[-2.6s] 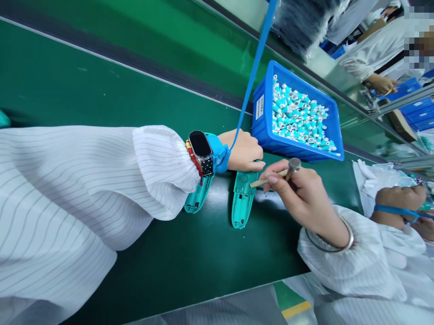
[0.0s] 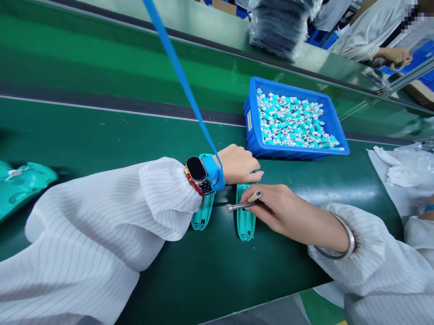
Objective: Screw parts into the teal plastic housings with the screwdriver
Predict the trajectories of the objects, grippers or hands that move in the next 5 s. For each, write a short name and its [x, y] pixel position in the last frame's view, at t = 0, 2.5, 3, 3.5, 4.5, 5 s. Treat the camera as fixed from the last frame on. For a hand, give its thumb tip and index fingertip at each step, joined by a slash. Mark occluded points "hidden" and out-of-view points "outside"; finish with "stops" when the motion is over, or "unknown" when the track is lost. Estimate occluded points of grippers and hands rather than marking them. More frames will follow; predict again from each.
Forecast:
metal screwdriver: [244, 206] [304, 179] [290, 184] [286, 187] [254, 229] [261, 227]
wooden stick tool: [253, 198] [309, 178] [299, 181] [281, 185] [278, 183] [278, 183]
right hand: [247, 205]/[244, 209] [290, 187]/[289, 191] [290, 188]/[287, 183] [286, 191]/[279, 174] [245, 229]/[236, 209] [247, 229]/[243, 208]

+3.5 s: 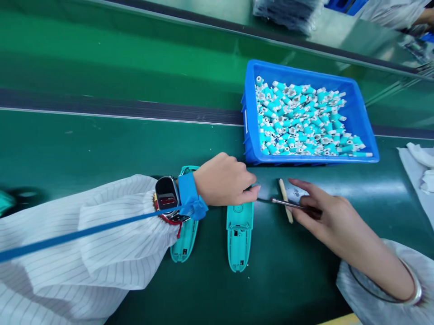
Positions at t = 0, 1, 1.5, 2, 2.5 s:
metal screwdriver: [292, 205] [248, 268] [259, 257] [255, 239] [244, 222]
teal plastic housing: [239, 230] [239, 230] [239, 230] [239, 230] [237, 209]
left hand: [258, 187]/[238, 187] [261, 186]/[244, 183] [262, 185]/[245, 183] [261, 185]/[243, 183] [235, 156]/[227, 158]
right hand: [291, 210]/[284, 187] [237, 266]/[228, 237] [242, 256]/[238, 230] [251, 236]/[239, 237] [224, 219]/[247, 184]

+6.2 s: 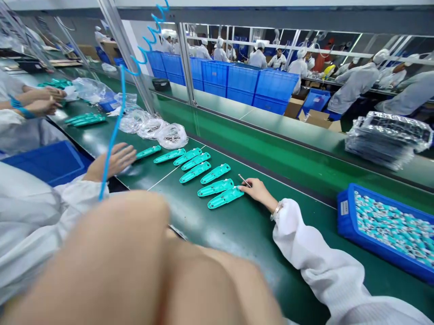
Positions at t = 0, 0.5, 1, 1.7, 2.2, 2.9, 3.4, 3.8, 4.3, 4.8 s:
metal screwdriver: [245, 181] [257, 190] [318, 227] [420, 267] [417, 275] [412, 272] [432, 282] [427, 280] outside outside
teal plastic housing: [225, 198] [241, 208] [313, 257] [314, 269] [330, 275] [333, 275] [335, 275] [334, 274] [336, 273] [339, 265]
right hand: [240, 184]/[240, 182] [252, 195]/[254, 196] [315, 232]/[311, 231] outside/[420, 270] outside/[413, 283] [400, 269]/[387, 259] outside/[423, 275] outside/[413, 274] outside/[431, 303] outside

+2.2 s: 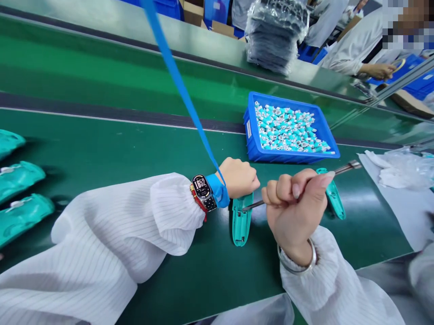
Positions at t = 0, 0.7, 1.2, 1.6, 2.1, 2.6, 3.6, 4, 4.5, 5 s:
metal screwdriver: [302, 187] [298, 197] [313, 189] [310, 192] [334, 226] [350, 244] [295, 126] [279, 125] [283, 130] [312, 217]
teal plastic housing: [241, 217] [244, 221] [246, 219] [245, 219] [247, 215] [248, 215] [244, 203] [245, 205] [244, 215] [273, 234]
left hand: [255, 176]/[246, 180] [256, 177]/[247, 184] [256, 176]/[246, 184] [257, 175]/[247, 183] [255, 172]/[246, 182] [344, 244]/[329, 228] [266, 181]/[251, 182] [277, 189]/[262, 195] [281, 210]/[263, 211] [305, 272]/[271, 257]
right hand: [332, 171]/[299, 198] [288, 195]/[275, 193] [322, 183]/[307, 186] [317, 189]/[299, 192] [339, 225]/[315, 223] [392, 209]/[415, 210] [287, 128]/[289, 127] [274, 130]/[278, 125] [278, 128]/[280, 124] [296, 238]/[292, 235]

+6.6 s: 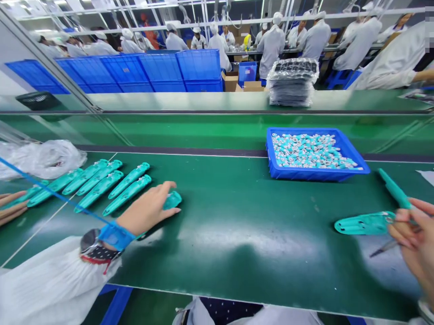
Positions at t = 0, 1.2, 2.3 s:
metal screwdriver: hidden [315, 197] [340, 198]
teal plastic housing: [161, 209] [267, 224] [265, 228]
left hand: [182, 205]/[179, 191] [285, 201]/[277, 202] [286, 202]/[278, 204]

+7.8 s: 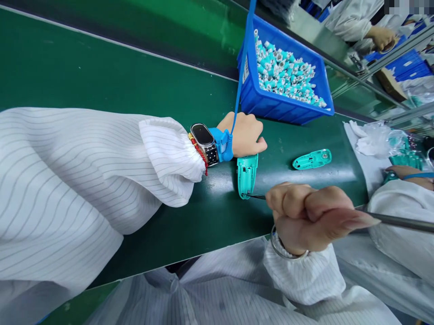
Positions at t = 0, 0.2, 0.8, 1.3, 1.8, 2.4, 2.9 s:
metal screwdriver: [349, 213] [358, 212] [330, 186] [357, 157] [271, 82] [359, 138] [340, 170]
teal plastic housing: [247, 173] [246, 173] [248, 174] [245, 175] [263, 160] [281, 177] [283, 187]
small teal and white part: hidden hidden hidden hidden hidden [333, 147] [315, 179]
left hand: [262, 138]/[252, 137] [262, 138]/[250, 136] [263, 137]/[253, 136] [269, 138]/[251, 142] [287, 140]/[267, 141] [311, 199]/[285, 192] [315, 217]/[276, 203]
right hand: [372, 204]/[316, 219] [383, 215]/[325, 222] [365, 181]/[315, 204] [377, 139]/[332, 182] [265, 93]/[267, 86] [331, 155]/[315, 148] [313, 186]/[311, 179]

